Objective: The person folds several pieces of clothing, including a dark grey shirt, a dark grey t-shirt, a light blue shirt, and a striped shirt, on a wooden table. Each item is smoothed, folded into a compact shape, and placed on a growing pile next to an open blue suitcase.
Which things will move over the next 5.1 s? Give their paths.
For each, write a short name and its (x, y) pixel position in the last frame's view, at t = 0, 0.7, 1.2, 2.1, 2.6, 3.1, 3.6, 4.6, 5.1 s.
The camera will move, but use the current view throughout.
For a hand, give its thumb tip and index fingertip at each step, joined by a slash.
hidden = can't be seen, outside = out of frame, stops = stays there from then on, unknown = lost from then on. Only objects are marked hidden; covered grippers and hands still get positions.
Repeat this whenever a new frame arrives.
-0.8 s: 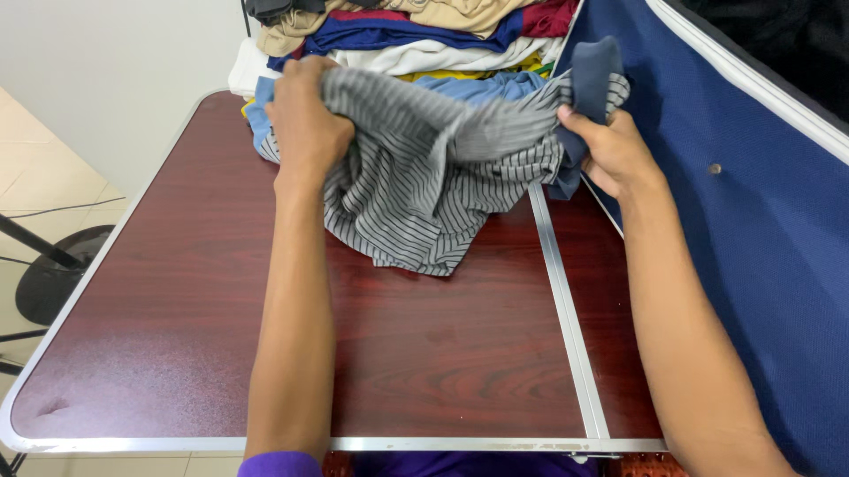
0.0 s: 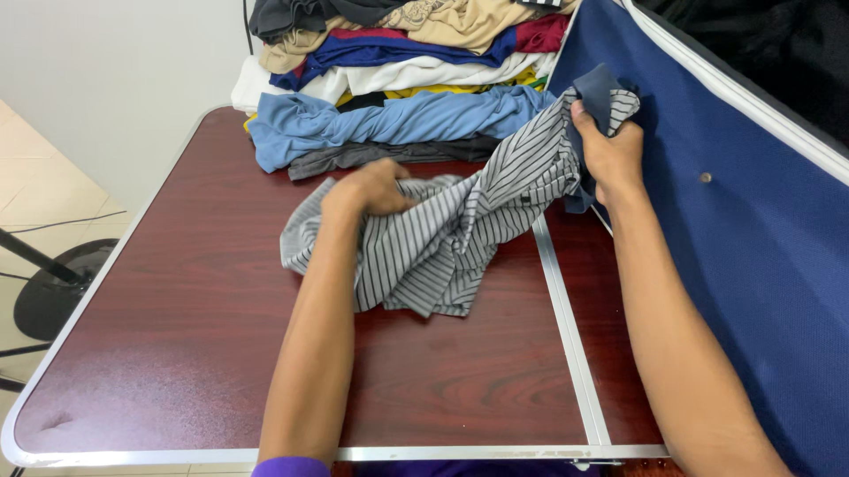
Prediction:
grey striped shirt with navy collar: (451, 219) (437, 184) (439, 192) (445, 198) (434, 219) (423, 246) (374, 211) (399, 219) (404, 209)
left hand: (415, 204)/(405, 177) (336, 109)/(316, 93) (402, 175)/(397, 149) (435, 227)/(428, 162) (449, 215)/(413, 197) (470, 244)/(457, 177) (431, 212)/(438, 163) (424, 198)/(426, 152) (357, 248)/(348, 185)
right hand: (578, 107)/(583, 104) (592, 114)/(600, 107) (588, 124)/(597, 115) (595, 125)/(578, 132) (600, 97)/(584, 101) (604, 103)/(578, 110) (541, 164)/(562, 116) (549, 184)/(557, 158) (491, 213)/(486, 168)

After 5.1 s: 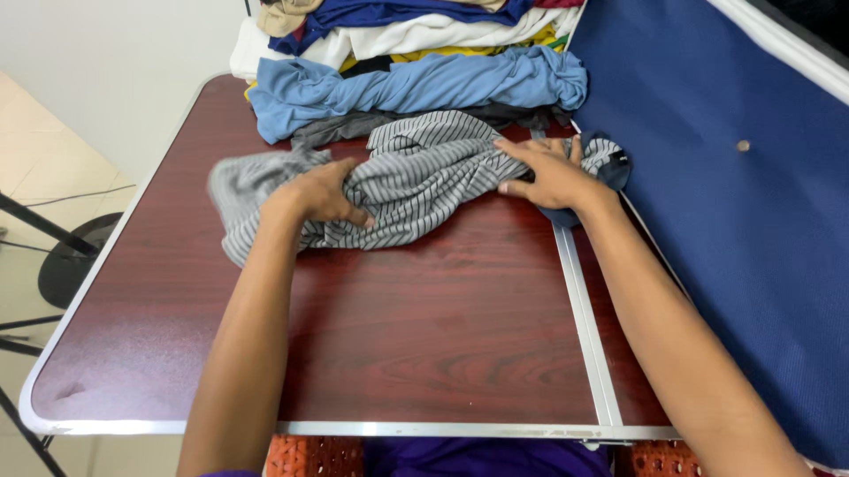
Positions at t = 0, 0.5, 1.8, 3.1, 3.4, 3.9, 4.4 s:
grey striped shirt with navy collar: (411, 186) (415, 175) (421, 190) (406, 195) (404, 193) (415, 148) (409, 160)
left hand: (363, 225)/(353, 160) (388, 211)/(363, 162) (374, 216)/(390, 150) (330, 218)/(323, 181) (339, 247)/(338, 201) (322, 148)/(322, 131) (310, 216)/(319, 165)
right hand: (501, 190)/(497, 142) (509, 163)/(519, 160) (508, 167)/(517, 160) (512, 164)/(520, 145) (512, 161)/(520, 146) (515, 154)/(524, 140) (513, 151)/(520, 143)

